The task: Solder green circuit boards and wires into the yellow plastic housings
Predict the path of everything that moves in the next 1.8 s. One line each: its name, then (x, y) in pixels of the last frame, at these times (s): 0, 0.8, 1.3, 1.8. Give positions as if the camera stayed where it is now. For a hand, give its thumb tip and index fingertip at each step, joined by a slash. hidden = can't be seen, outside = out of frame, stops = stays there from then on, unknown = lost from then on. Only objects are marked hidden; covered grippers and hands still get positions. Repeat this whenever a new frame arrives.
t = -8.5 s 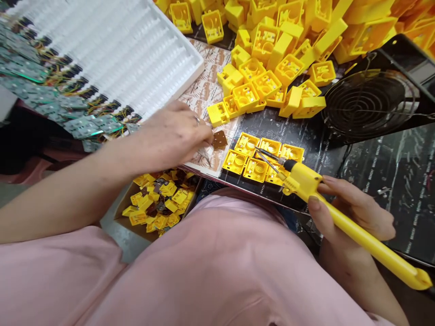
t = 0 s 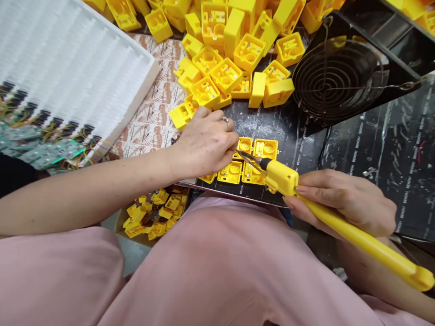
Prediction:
yellow soldering gun: (313, 204) (319, 206) (326, 198) (336, 189)
right hand: (280, 196)/(293, 197) (289, 197)/(294, 203) (318, 197)/(312, 194) (318, 183)/(358, 162)

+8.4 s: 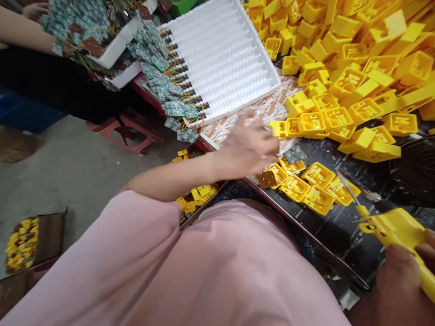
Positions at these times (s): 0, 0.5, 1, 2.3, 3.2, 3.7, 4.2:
yellow soldering gun: hidden (412, 258) outside (387, 218) (363, 223) (371, 228) outside
small green wired circuit board: hidden (195, 120) (274, 141) (324, 195) (326, 199) hidden hidden
left hand: (274, 151)/(264, 151) (196, 95)/(195, 100) (306, 138)/(301, 131) (344, 195)/(334, 178) (320, 192)/(320, 191) (346, 203)/(344, 176) (310, 171)/(306, 174)

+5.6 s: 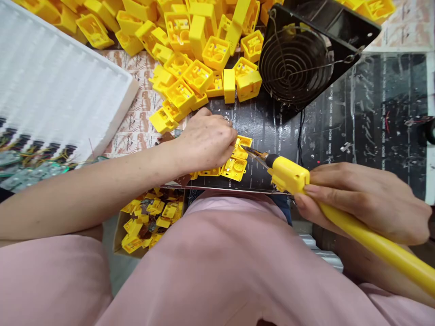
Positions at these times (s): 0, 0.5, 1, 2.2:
yellow soldering gun: (323, 205) (313, 200) (323, 191) (328, 186)
right hand: (291, 191)/(294, 196) (278, 186)/(287, 193) (289, 175)/(296, 182) (300, 173)/(320, 154)

